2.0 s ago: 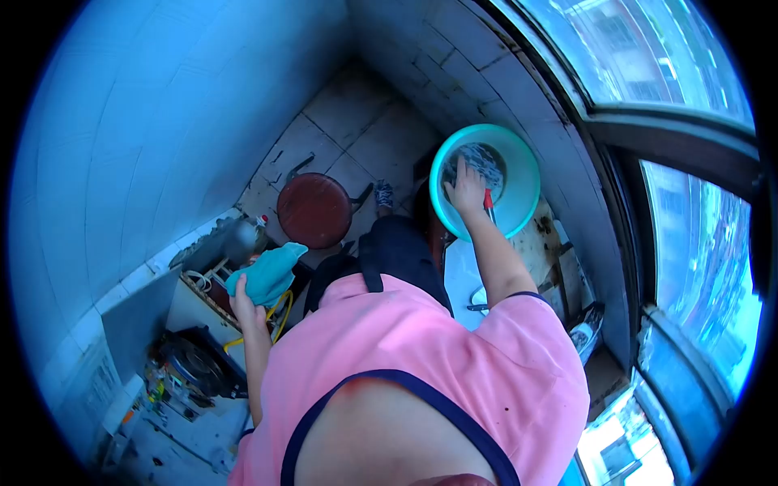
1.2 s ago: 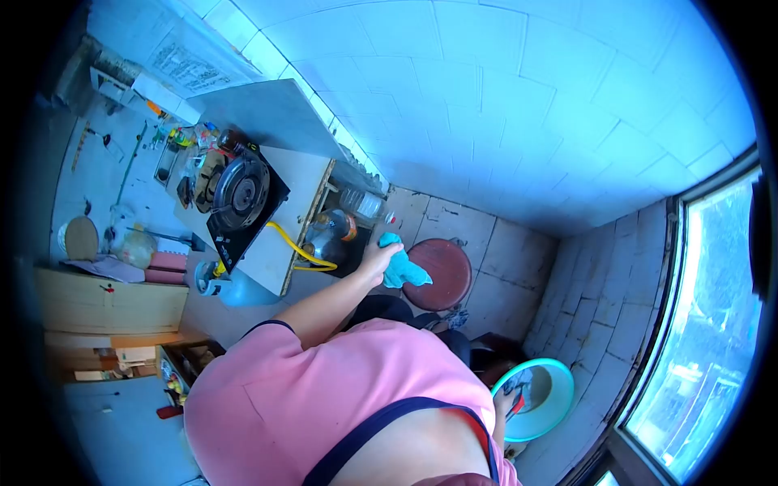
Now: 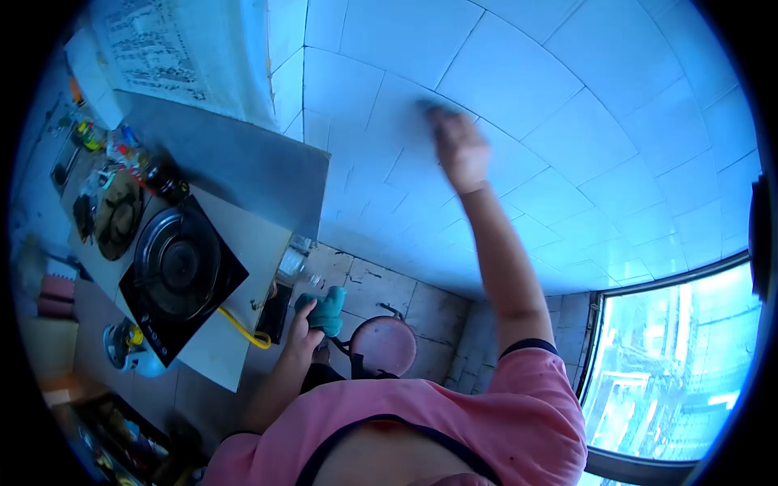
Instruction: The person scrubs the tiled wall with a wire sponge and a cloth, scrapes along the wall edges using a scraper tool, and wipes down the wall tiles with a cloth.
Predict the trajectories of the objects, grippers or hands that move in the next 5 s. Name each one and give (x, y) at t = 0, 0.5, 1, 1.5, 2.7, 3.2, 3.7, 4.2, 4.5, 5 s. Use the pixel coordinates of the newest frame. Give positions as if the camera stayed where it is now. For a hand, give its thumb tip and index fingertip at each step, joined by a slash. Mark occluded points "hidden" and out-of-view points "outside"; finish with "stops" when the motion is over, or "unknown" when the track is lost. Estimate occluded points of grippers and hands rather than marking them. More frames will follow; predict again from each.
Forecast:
green cloth: (323, 311) (320, 290) (309, 302) (299, 302) (294, 302) (300, 301) (294, 305) (296, 300) stops
steel wire sponge: (435, 113) (355, 99) (336, 127) (333, 132) (336, 119) (352, 128) (349, 137) (334, 69) (340, 52) (309, 114)
left hand: (310, 297)/(316, 299) (307, 281)/(314, 282) (296, 291)/(302, 292) (292, 292)/(297, 295) (284, 293)/(290, 292) (288, 292)/(293, 293) (284, 296)/(290, 294) (288, 289)/(294, 291) stops
right hand: (440, 129)/(434, 115) (366, 113)/(356, 101) (346, 134)/(337, 127) (343, 139)/(334, 135) (341, 131)/(334, 124) (362, 135)/(353, 131) (356, 142)/(346, 136) (348, 80)/(335, 72) (352, 64)/(342, 55) (320, 124)/(316, 119)

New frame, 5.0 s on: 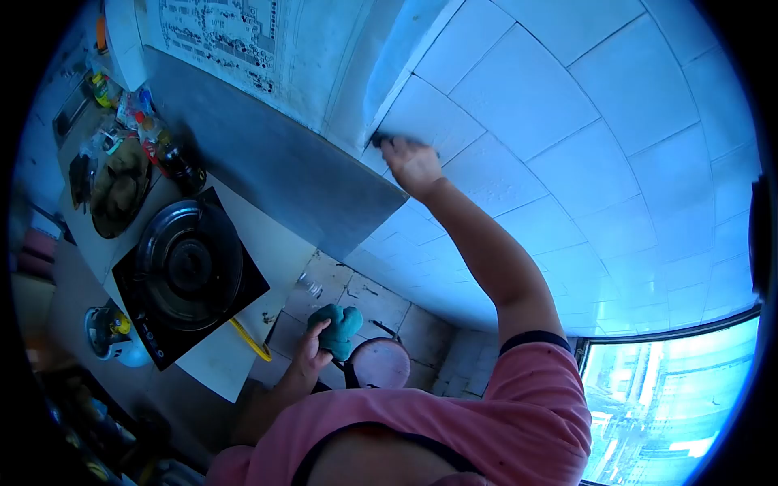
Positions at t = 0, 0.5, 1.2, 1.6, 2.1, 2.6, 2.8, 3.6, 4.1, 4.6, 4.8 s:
green cloth: (337, 328) (335, 327) (342, 301) (345, 256) (359, 277) (449, 312) (454, 328) (647, 237) (647, 241) (633, 240) (632, 239)
steel wire sponge: (384, 141) (394, 124) (393, 169) (362, 183) (394, 198) (457, 268) (464, 274) (388, 204) (381, 153) (363, 172) (378, 158)
left hand: (327, 322)/(332, 321) (324, 320)/(330, 317) (339, 294)/(338, 287) (345, 251)/(340, 242) (367, 274)/(362, 265) (442, 277)/(435, 260) (464, 276)/(456, 259) (391, 201)/(387, 204) (381, 151)/(376, 155) (362, 168)/(360, 168) (372, 157)/(369, 159)
right hand: (393, 155)/(390, 149) (402, 142)/(397, 131) (387, 172)/(398, 160) (358, 189)/(362, 174) (392, 208)/(399, 193) (454, 298)/(463, 266) (460, 316)/(464, 278) (674, 209)/(684, 212) (666, 215)/(677, 214) (654, 222)/(660, 213) (651, 218)/(657, 207)

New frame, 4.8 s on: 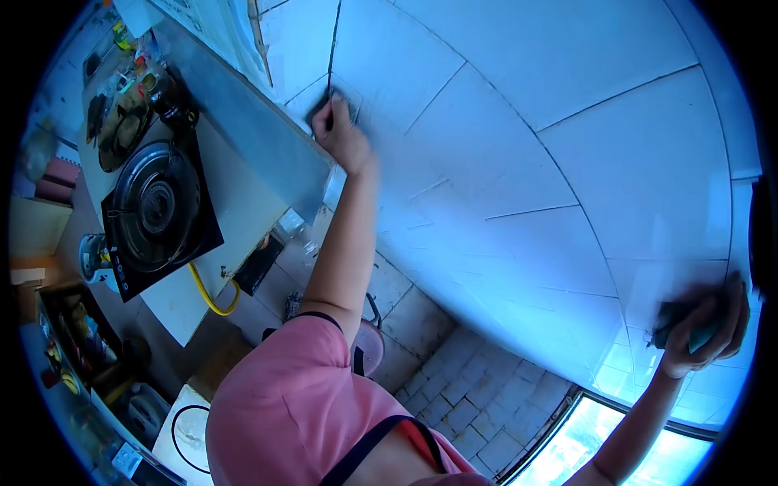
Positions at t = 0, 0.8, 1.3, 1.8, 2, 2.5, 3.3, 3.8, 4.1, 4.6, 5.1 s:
green cloth: (682, 321) (681, 320) (681, 321) (680, 319) (675, 323) (672, 326) (670, 325) (670, 313) (666, 315) (666, 314) (677, 317)
steel wire sponge: (343, 107) (329, 117) (333, 135) (349, 102) (335, 140) (340, 124) (345, 128) (345, 145) (337, 132) (339, 136) (334, 116)
left hand: (332, 104)/(333, 107) (329, 113)/(331, 118) (330, 126)/(334, 129) (340, 97)/(342, 100) (328, 125)/(331, 127) (332, 110)/(336, 114) (333, 113)/(335, 110) (336, 120)/(338, 123) (332, 116)/(335, 122) (333, 121)/(331, 124) (335, 116)/(338, 119)
right hand: (719, 298)/(734, 285) (717, 302)/(733, 290) (716, 303)/(731, 290) (711, 299)/(727, 291) (711, 299)/(727, 298) (703, 308)/(719, 329) (701, 310)/(723, 327) (711, 308)/(737, 291) (706, 308)/(733, 292) (709, 306)/(737, 290) (714, 301)/(726, 289)

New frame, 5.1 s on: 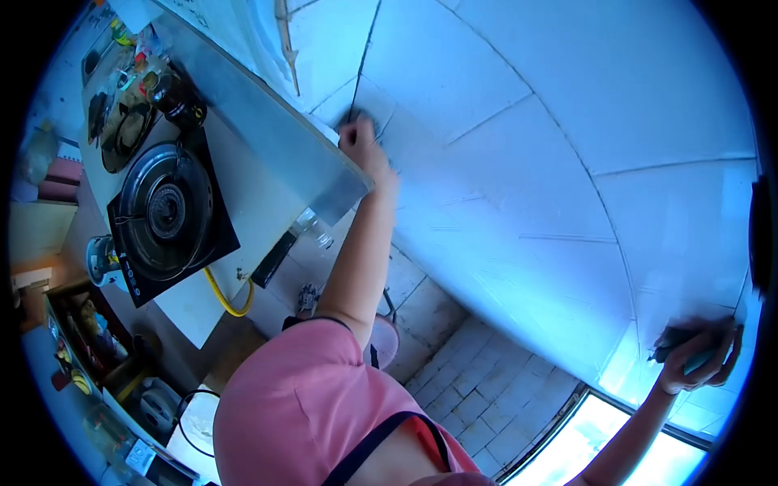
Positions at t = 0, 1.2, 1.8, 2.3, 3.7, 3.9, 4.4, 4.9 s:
green cloth: (683, 344) (676, 357) (642, 384) (439, 192) (418, 91) (371, 157) (363, 166) (336, 156)
steel wire sponge: (360, 120) (396, 217) (355, 323) (333, 326) (327, 325) (315, 318) (307, 320) (297, 309)
left hand: (361, 121)/(364, 123) (372, 188)/(387, 191) (339, 296)/(349, 306) (323, 296)/(331, 309) (316, 301)/(326, 310) (306, 295)/(315, 303) (297, 294)/(309, 302) (287, 285)/(298, 291)
right hand: (717, 334)/(728, 326) (702, 353)/(717, 339) (624, 380)/(664, 423) (423, 214)/(419, 190) (391, 97)/(390, 60) (363, 167)/(353, 145) (363, 184)/(365, 162) (336, 177)/(335, 158)

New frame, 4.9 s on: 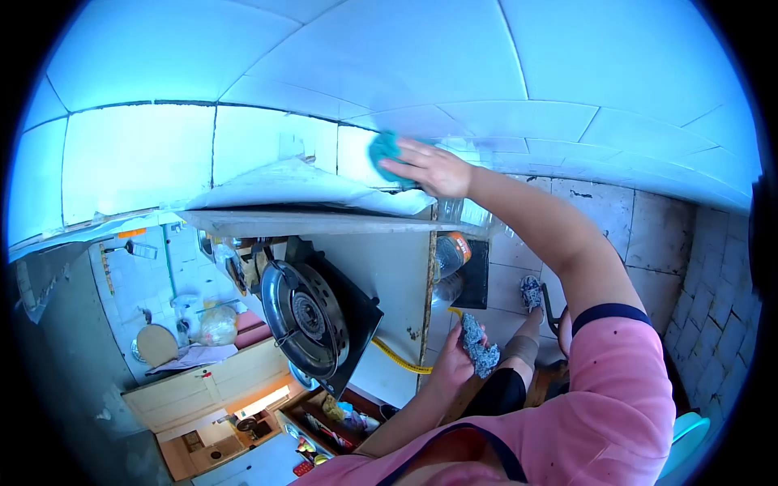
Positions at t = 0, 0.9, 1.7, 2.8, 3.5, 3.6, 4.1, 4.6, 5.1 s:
green cloth: (389, 158) (358, 154) (440, 151) (493, 117) (352, 130) (425, 146) (594, 307) (623, 372) (547, 386)
steel wire sponge: (479, 346) (482, 352) (491, 350) (510, 321) (514, 324) (514, 320) (570, 306) (663, 338) (586, 378)
grey splash guard board: (316, 224) (316, 224) (316, 224) (316, 224) (316, 224) (316, 224) (316, 224) (316, 224) (235, 245)
left hand: (455, 325)/(473, 324) (460, 333)/(477, 333) (465, 329)/(482, 326) (496, 315)/(503, 298) (497, 313)/(515, 303) (497, 310)/(512, 299) (565, 300)/(562, 272) (511, 326)/(536, 311) (364, 218)/(412, 196)
right hand: (419, 176)/(382, 163) (400, 167)/(352, 162) (445, 172)/(427, 159) (498, 146)/(466, 131) (394, 149)/(352, 142) (448, 162)/(421, 153) (598, 284)/(588, 261) (652, 365)/(661, 316) (599, 398)/(608, 342)

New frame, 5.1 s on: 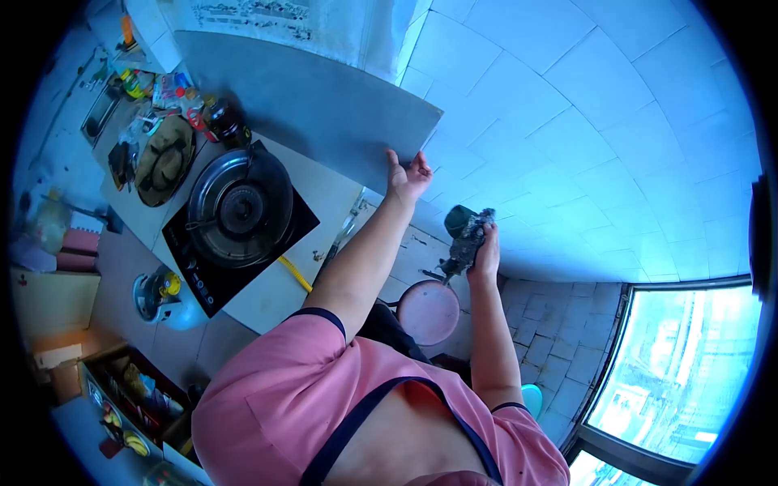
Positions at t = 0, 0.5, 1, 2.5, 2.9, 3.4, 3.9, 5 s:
green cloth: (459, 238) (425, 195) (385, 140) (391, 140) (424, 137) (416, 150) (402, 210) (386, 123)
steel wire sponge: (479, 227) (425, 176) (391, 116) (392, 120) (387, 127) (379, 151) (407, 191) (393, 111)
grey splash guard board: (322, 109) (309, 126) (299, 141) (301, 143) (304, 128) (310, 166) (303, 166) (354, 156)
printed paper sheet: (292, 24) (292, 24) (292, 24) (292, 24) (302, 5) (305, 35) (302, 48) outside
left hand: (386, 150)/(421, 151) (375, 169)/(392, 173) (374, 185)/(386, 186) (379, 185)/(395, 192) (371, 113)/(376, 104) (375, 99)/(380, 96) (373, 95)/(367, 105) (376, 94)/(369, 97)
right hand: (489, 225)/(484, 217) (434, 168)/(432, 166) (399, 99)/(396, 102) (394, 111)/(392, 112) (383, 131)/(383, 111) (376, 153)/(372, 133) (417, 176)/(411, 179) (404, 97)/(404, 101)

